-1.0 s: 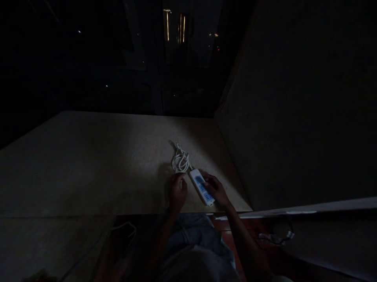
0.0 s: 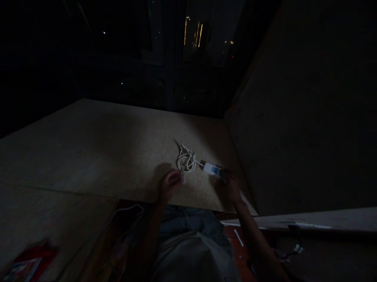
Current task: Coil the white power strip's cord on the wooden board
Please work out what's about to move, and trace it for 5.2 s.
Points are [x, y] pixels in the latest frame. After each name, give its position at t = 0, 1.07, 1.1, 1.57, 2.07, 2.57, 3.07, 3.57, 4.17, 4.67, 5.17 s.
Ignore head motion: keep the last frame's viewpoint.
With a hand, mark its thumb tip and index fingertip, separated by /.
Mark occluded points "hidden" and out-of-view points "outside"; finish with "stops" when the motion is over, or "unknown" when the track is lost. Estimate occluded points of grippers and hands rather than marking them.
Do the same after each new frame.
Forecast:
white power strip with cord: [197, 164] [198, 164] [198, 164] [198, 168] [197, 166] [196, 165] [194, 165] [194, 164] [194, 164] [194, 167] [189, 168]
left hand: [183, 179]/[178, 172] [186, 166]/[181, 166] [186, 166]/[181, 166] [183, 171]/[184, 169] [179, 173]/[184, 168] [185, 175]/[184, 170] [183, 169]/[183, 169] [186, 169]/[187, 165] [186, 166]/[187, 165] [173, 171]/[177, 167] [159, 168]/[160, 168]
right hand: [222, 180]/[218, 170] [198, 180]/[196, 175] [200, 179]/[198, 174] [214, 167]/[212, 165] [198, 169]/[205, 158] [201, 165]/[204, 159] [195, 167]/[195, 161] [194, 164]/[193, 165] [195, 162]/[193, 162] [199, 163]/[198, 162] [197, 167]/[197, 166]

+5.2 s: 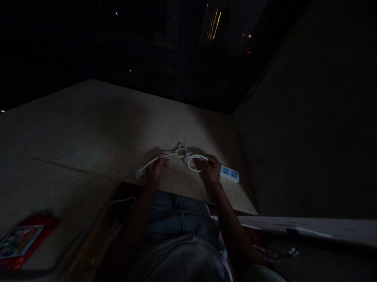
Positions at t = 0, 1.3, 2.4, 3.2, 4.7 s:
left hand: [162, 155]/[164, 156] [178, 153]/[183, 162] [184, 152]/[184, 154] [184, 153]/[184, 153] [179, 156]/[179, 154]
right hand: [201, 159]/[201, 158] [199, 138]/[196, 141] [209, 146]/[210, 149] [196, 144]/[195, 147] [207, 148]/[209, 145]

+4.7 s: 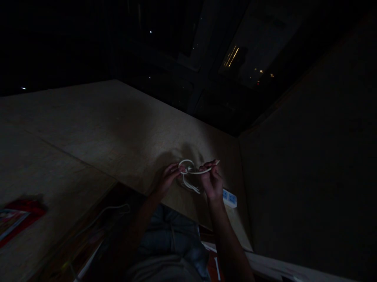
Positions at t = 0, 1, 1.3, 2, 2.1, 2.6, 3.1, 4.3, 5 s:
right hand: [211, 166]/[213, 163] [183, 181]/[175, 176] [183, 180]/[176, 169] [186, 170]/[187, 169] [186, 167]/[186, 166] [197, 156]/[198, 161] unknown

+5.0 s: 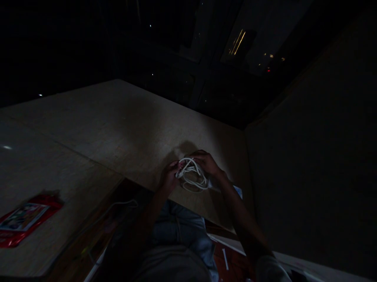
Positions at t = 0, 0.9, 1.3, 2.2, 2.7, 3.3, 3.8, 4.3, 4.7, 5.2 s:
white power strip with cord: [195, 173] [195, 173] [196, 173] [201, 181] [195, 177] [184, 171] [183, 171] [189, 172] [191, 175] [192, 174]
left hand: [182, 165]/[182, 163] [180, 166]/[179, 165] [180, 167]/[179, 166] [196, 199]/[195, 175] [186, 174]/[185, 176] [162, 165]/[161, 171] [161, 166]/[160, 177] [169, 165]/[175, 166] [186, 185]/[186, 174] [185, 181]/[188, 176]
right hand: [193, 160]/[188, 159] [220, 146]/[220, 147] [228, 147]/[228, 149] [206, 166]/[204, 161] [207, 178]/[202, 175] [206, 178]/[202, 179] [186, 181]/[187, 168] [195, 174]/[193, 166] [196, 176]/[197, 169] [196, 176]/[197, 172]

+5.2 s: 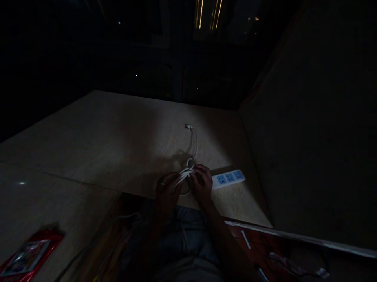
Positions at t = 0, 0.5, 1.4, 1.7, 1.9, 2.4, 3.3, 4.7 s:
left hand: [181, 183]/[183, 177] [182, 181]/[180, 179] [177, 185]/[176, 185] [166, 191]/[168, 190] [171, 191]/[170, 188] [173, 182]/[177, 182] [190, 179]/[191, 172] [184, 179]/[184, 174]
right hand: [192, 174]/[192, 170] [192, 176]/[189, 172] [194, 174]/[191, 173] [194, 172]/[192, 170] [192, 174]/[190, 172] [194, 168]/[192, 167] [192, 167]/[191, 166] [186, 174]/[183, 171]

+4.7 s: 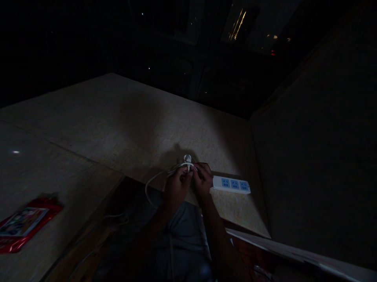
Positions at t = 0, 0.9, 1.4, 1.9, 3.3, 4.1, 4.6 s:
left hand: [191, 173]/[191, 169] [161, 180]/[163, 177] [86, 123]/[87, 122] [130, 133]/[130, 127] [171, 163]/[172, 162] [172, 156]/[173, 159] [174, 157]/[175, 157]
right hand: [194, 169]/[191, 165] [197, 164]/[195, 161] [196, 164]/[195, 160] [195, 164]/[195, 160] [174, 163]/[173, 163] [213, 171]/[210, 171] [216, 182]/[219, 160]

